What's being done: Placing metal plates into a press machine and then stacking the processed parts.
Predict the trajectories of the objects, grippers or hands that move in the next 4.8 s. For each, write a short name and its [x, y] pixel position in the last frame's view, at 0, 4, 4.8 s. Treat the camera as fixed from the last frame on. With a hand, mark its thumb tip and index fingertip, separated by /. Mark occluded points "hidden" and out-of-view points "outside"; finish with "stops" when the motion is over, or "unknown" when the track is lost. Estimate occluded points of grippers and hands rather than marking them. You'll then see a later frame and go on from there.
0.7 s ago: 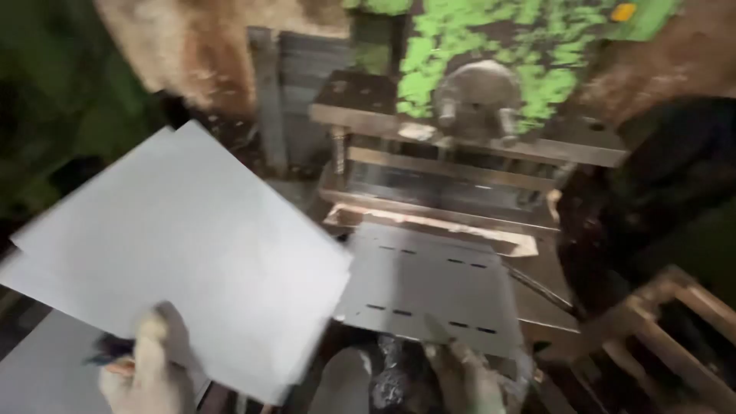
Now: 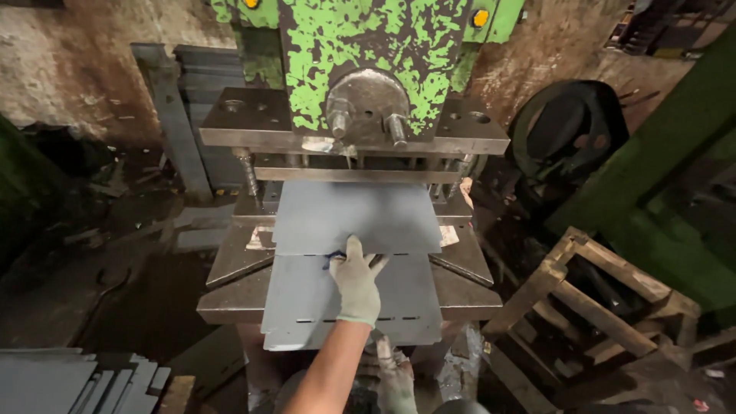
grey metal plate: [351, 301] [403, 289] [403, 289]
grey metal plate: [357, 216] [364, 354] [356, 228]
grey metal plate: [40, 385] [40, 385] [361, 341]
left hand: [354, 240]/[354, 248] [326, 334]/[320, 344] [338, 249]/[339, 249]
right hand: [384, 342]/[372, 347] [451, 364]/[409, 361] [402, 393]/[396, 374]

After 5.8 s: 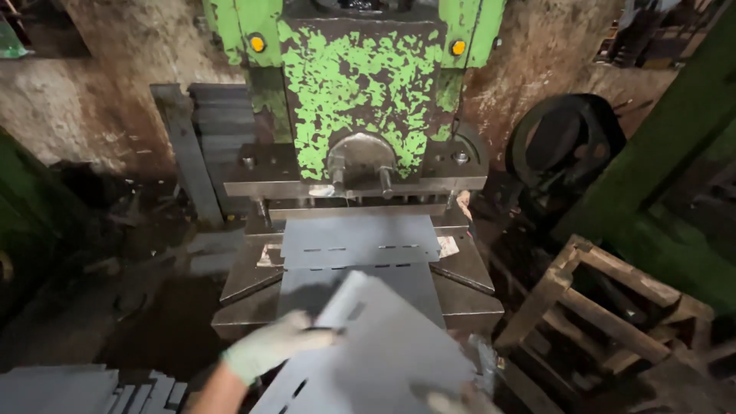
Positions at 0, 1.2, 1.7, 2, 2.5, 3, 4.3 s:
grey metal plate: [359, 237] [364, 295] [353, 291] [353, 291] hidden hidden hidden
grey metal plate: [368, 356] [357, 221] [363, 228] [377, 221] [366, 293] [413, 295] [380, 286]
grey metal plate: [55, 391] [55, 391] [55, 391] [55, 391] outside hidden [369, 236]
left hand: [333, 333]/[321, 337] [348, 235]/[344, 243] [358, 241]/[353, 247] [269, 291]/[268, 300] outside unknown

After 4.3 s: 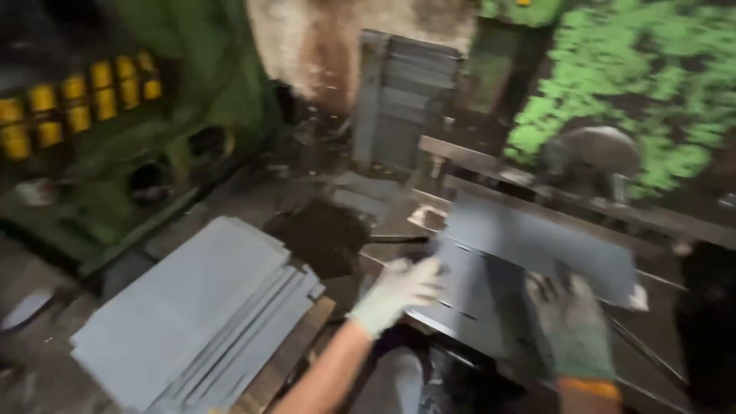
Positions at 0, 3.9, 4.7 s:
grey metal plate: [538, 244] [532, 232] [494, 297]
grey metal plate: [178, 308] hidden [514, 221]
left hand: [430, 263]/[433, 278] [510, 271]/[507, 283] [491, 233]/[485, 236]

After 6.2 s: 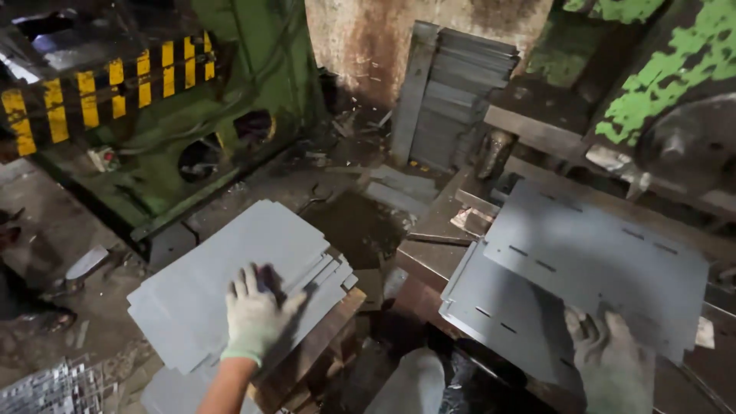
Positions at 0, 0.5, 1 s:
grey metal plate: [592, 265] [535, 319] [542, 364]
grey metal plate: [224, 282] [326, 201] [677, 270]
left hand: [302, 289]/[264, 266] [285, 246]/[283, 241] [525, 267]/[520, 277]
right hand: [611, 319]/[603, 308] [570, 400]/[566, 386] [542, 413]/[521, 378]

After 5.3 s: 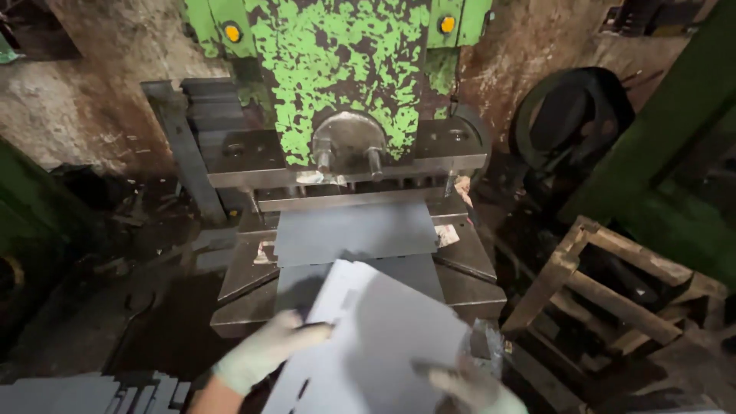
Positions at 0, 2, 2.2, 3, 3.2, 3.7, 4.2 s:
grey metal plate: [368, 343] [380, 243] [428, 304] [378, 307] [382, 302] [347, 315] hidden
grey metal plate: [354, 230] [298, 323] [323, 276] [370, 233] [372, 235] [372, 238] [374, 312]
grey metal plate: [57, 397] [57, 397] [57, 397] [57, 397] [57, 397] [57, 397] outside
left hand: [325, 333]/[330, 340] [244, 340]/[246, 332] [293, 328]/[281, 301] [354, 253]/[356, 256] [354, 254]/[353, 258] [224, 356]/[208, 364] outside
right hand: [460, 366]/[426, 348] [403, 281]/[387, 280] [409, 348]/[400, 335] [407, 344]/[382, 364] [408, 351]/[386, 362] [401, 251]/[391, 246] [407, 348]/[408, 320]

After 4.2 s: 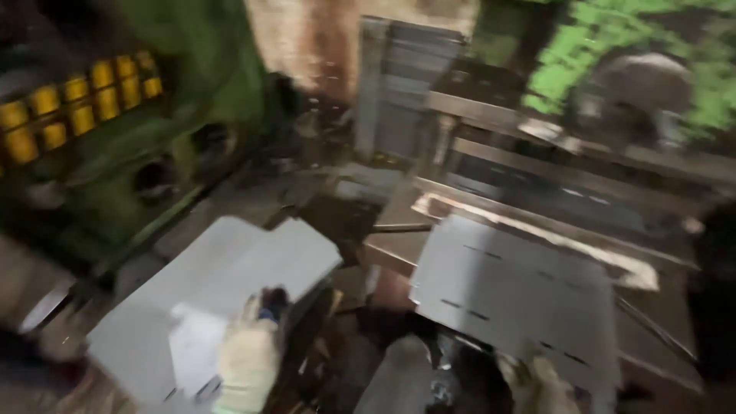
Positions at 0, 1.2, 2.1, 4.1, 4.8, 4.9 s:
grey metal plate: [515, 301] [683, 316] stops
grey metal plate: [236, 293] [564, 228] [549, 223] [512, 343] [548, 223] [548, 223]
grey metal plate: hidden [261, 255] [188, 313] [538, 228] hidden hidden
left hand: [267, 325]/[262, 316] [523, 239]/[520, 244] [273, 307]/[230, 285] [483, 305]/[465, 311] [516, 233]/[512, 233] [522, 237]/[509, 240]
right hand: [539, 355]/[548, 329] [505, 385]/[492, 380] [579, 261]/[567, 257] outside/[557, 387] unknown

